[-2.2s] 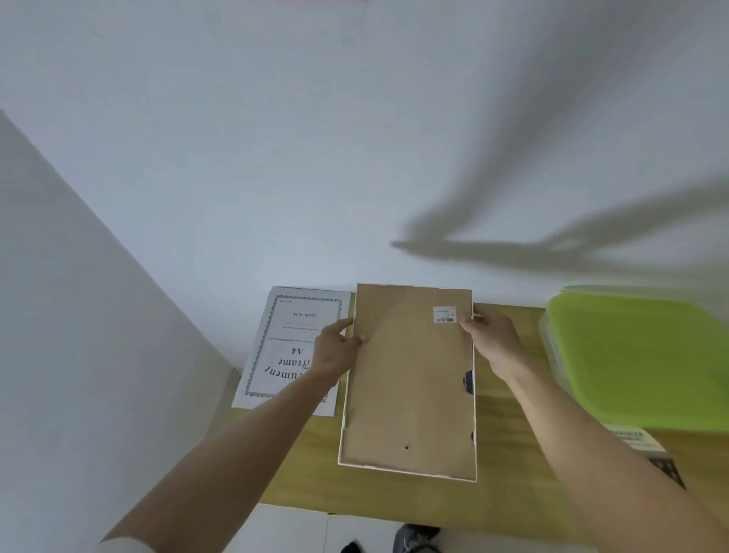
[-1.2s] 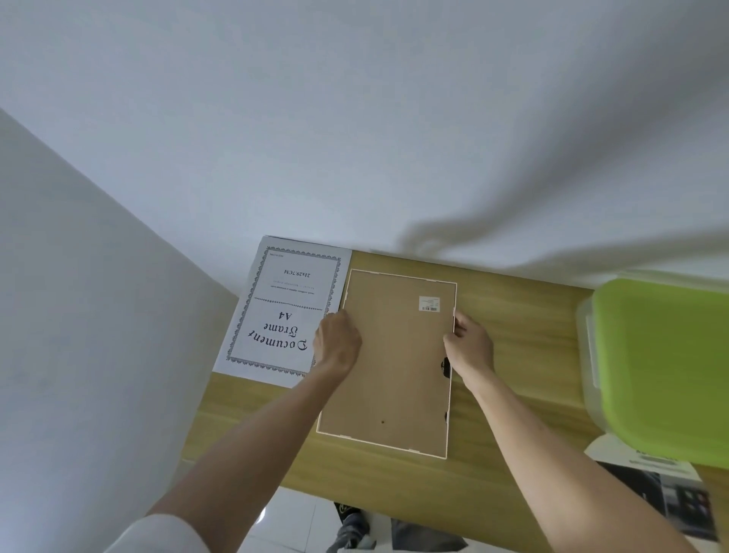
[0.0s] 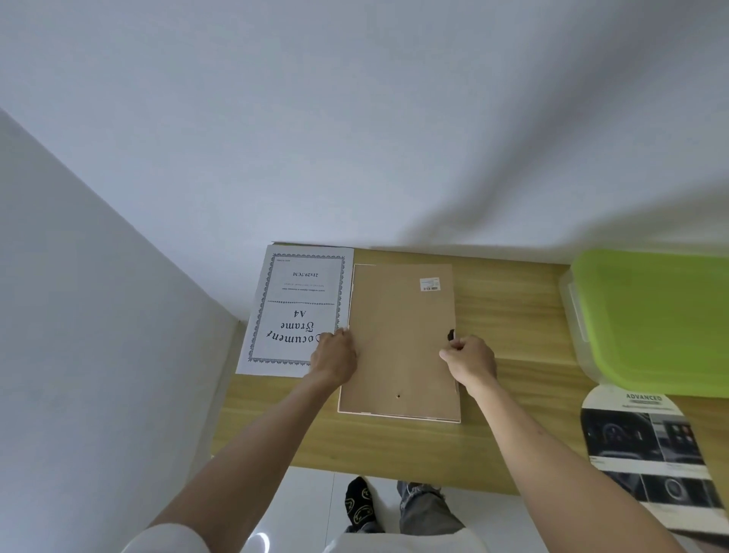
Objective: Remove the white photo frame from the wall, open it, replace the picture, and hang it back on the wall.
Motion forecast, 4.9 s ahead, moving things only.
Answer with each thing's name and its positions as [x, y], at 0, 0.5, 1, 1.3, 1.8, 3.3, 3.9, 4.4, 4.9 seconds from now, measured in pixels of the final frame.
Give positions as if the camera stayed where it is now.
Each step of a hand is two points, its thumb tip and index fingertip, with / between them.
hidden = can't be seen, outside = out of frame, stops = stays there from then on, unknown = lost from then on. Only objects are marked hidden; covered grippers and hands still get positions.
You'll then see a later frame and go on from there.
brown backing board: [402, 339] [407, 331] [452, 335] [504, 343] [523, 333] stops
left hand: [352, 348]/[344, 332] [359, 338]/[356, 347] [409, 346]/[407, 342] [467, 367]/[455, 347] [493, 369]/[481, 354] [394, 367]/[374, 322] [382, 384]/[359, 329] [358, 356]/[367, 341] [353, 341]/[364, 338]
right hand: [447, 354]/[444, 352] [453, 355]/[457, 347] [497, 353]/[502, 348] [541, 364]/[554, 346] [556, 364]/[569, 342] [442, 358]/[456, 336] [410, 362]/[441, 347] [419, 370]/[438, 346] [450, 354]/[456, 343]

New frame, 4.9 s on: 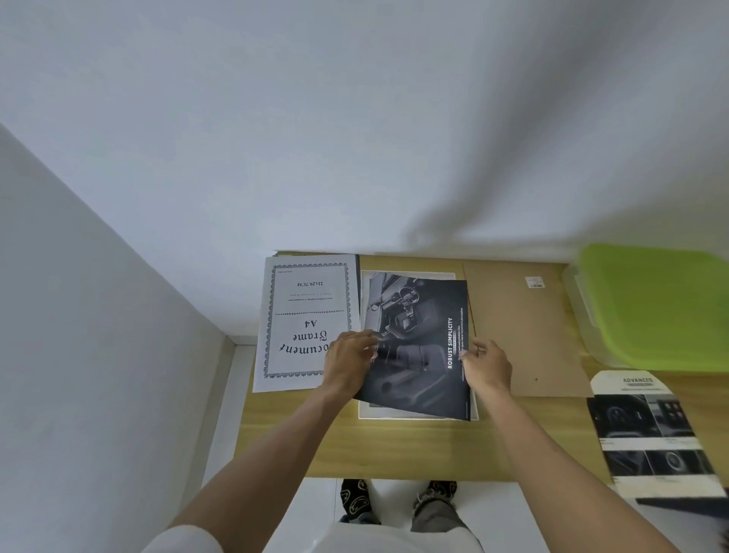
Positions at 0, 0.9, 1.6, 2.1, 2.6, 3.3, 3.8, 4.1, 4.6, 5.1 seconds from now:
dark car interior picture: [417, 344] [449, 353] [598, 400] [647, 441] [648, 424] [651, 420] [661, 421] [639, 409] stops
left hand: [372, 345]/[382, 342] [384, 358]/[385, 337] [541, 397]/[528, 366] [605, 434]/[588, 401] [635, 442]/[611, 397] [658, 460]/[639, 417] [639, 429]/[611, 399] [562, 399]/[531, 371] [371, 359]/[353, 341] [311, 380]/[293, 345]
right hand: [465, 353]/[469, 342] [524, 347]/[528, 341] [703, 424]/[690, 384] outside [723, 444]/[722, 406] [724, 444]/[719, 409] [692, 429]/[685, 398] [609, 398]/[598, 368] [431, 365]/[426, 338] [330, 387]/[331, 347]

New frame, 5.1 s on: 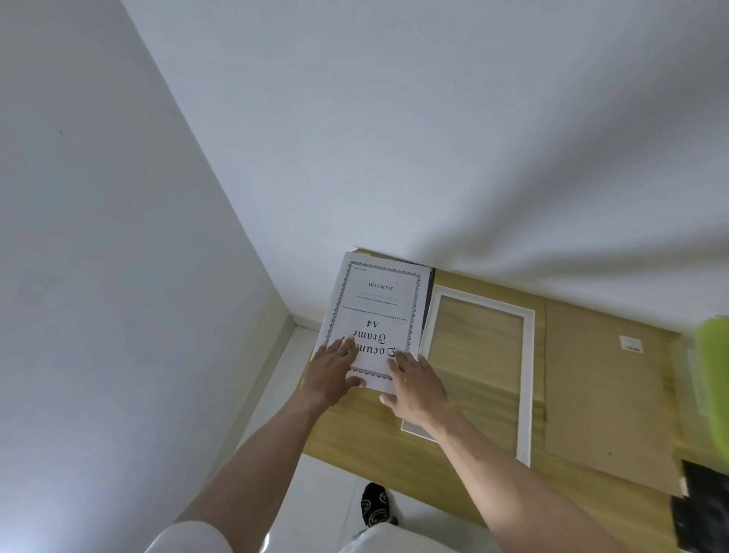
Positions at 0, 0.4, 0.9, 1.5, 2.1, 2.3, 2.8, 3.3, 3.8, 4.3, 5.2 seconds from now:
"Document Frame A4" paper sheet: [375, 319] [367, 316] [386, 285] [452, 247] [489, 286] [480, 286] [484, 360] [478, 383] [480, 375] stops
left hand: [365, 378]/[356, 340] [357, 358]/[350, 352] [353, 299]/[363, 286] [401, 202]/[397, 201] [440, 265]/[434, 237] [439, 271]/[436, 262] [428, 356]/[432, 336] [423, 379]/[424, 348] [432, 367]/[428, 337] [428, 360]/[430, 339] [432, 374]/[428, 336]
right hand: [382, 390]/[390, 352] [397, 377]/[387, 362] [407, 310]/[401, 280] [510, 216]/[532, 185] [561, 255]/[583, 232] [540, 286]/[558, 263] [532, 373]/[544, 355] [523, 397]/[527, 379] [526, 390]/[529, 374] [524, 388]/[528, 373] [519, 389]/[526, 375]

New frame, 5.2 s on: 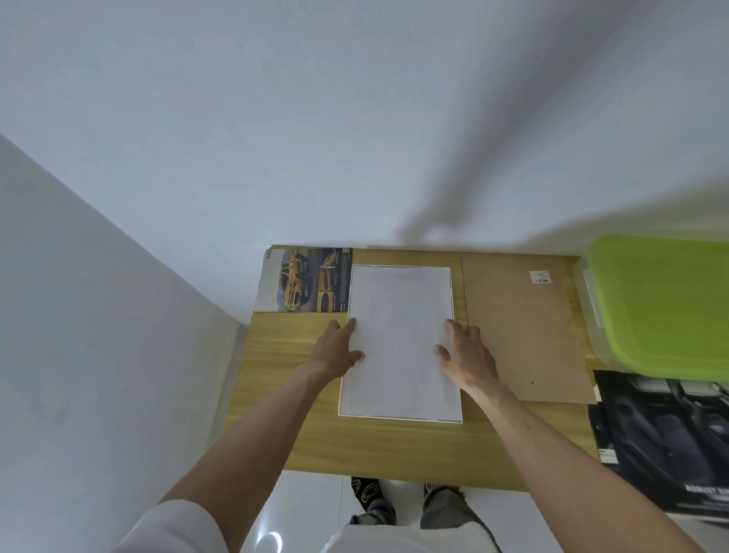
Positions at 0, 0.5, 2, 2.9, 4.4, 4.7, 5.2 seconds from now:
brown backing board: [524, 326] [524, 326] [478, 319] [405, 337] [401, 344] stops
left hand: [361, 353]/[351, 317] [369, 332]/[354, 307] [440, 335]/[436, 320] [355, 382]/[352, 355] [356, 391]/[366, 305] [375, 373]/[373, 303] [373, 367]/[378, 287]
right hand: [442, 345]/[448, 331] [451, 337]/[464, 316] [530, 355]/[534, 329] [446, 385]/[454, 349] [436, 388]/[431, 317] [429, 357]/[429, 296] [428, 357]/[427, 293]

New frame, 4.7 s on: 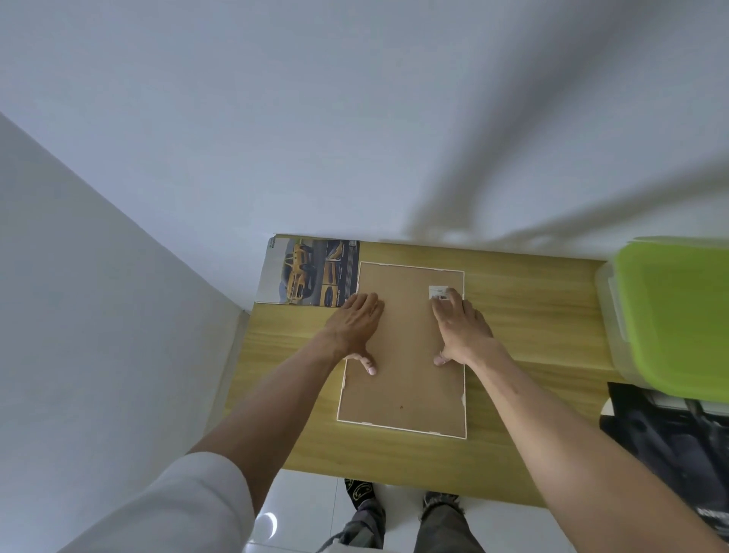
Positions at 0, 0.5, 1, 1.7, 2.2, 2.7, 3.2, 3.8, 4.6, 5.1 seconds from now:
white A4 photo frame: [407, 345] [407, 345] [407, 345] [421, 358] [435, 323] [535, 374] [609, 356] outside outside outside
brown backing board: [407, 345] [405, 344] [406, 345] [420, 360] [438, 328] [531, 433] hidden hidden hidden hidden
"Document Frame A4" paper sheet: hidden hidden hidden hidden hidden hidden [592, 340] outside outside outside
left hand: [378, 375]/[378, 301] [375, 369]/[385, 286] [378, 371]/[376, 298] [369, 361]/[372, 342] [392, 333]/[390, 303] [551, 410]/[564, 378] [572, 318]/[488, 237] outside outside outside
right hand: [435, 361]/[438, 296] [434, 361]/[435, 293] [434, 360]/[450, 306] [464, 370]/[469, 347] [498, 324]/[528, 284] [552, 322]/[597, 282] outside outside unknown

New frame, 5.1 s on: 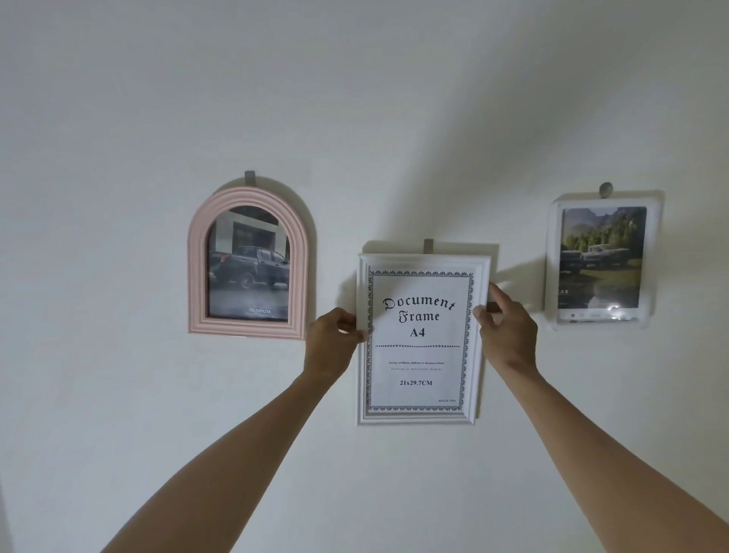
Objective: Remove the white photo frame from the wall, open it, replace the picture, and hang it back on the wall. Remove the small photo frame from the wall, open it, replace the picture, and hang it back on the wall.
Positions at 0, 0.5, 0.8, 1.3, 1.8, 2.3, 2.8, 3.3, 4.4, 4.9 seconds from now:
small white photo frame with truck picture: [600, 261] [600, 261] [600, 261] [600, 261] [600, 261] [600, 261] [600, 261] [606, 264] [492, 401] outside
left hand: [365, 338]/[358, 329] [367, 330]/[356, 326] [369, 328]/[359, 325] [364, 325]/[362, 321] [366, 326]/[363, 321] [374, 319]/[355, 307] [524, 276]/[498, 249] [582, 285]/[563, 275] [450, 412]/[436, 400] outside
right hand: [481, 308]/[480, 286] [479, 316]/[484, 302] [482, 318]/[487, 305] [480, 318]/[483, 307] [481, 319]/[484, 307] [493, 322]/[506, 301] [621, 264]/[651, 237] [653, 277]/[658, 254] [543, 409]/[546, 389] outside

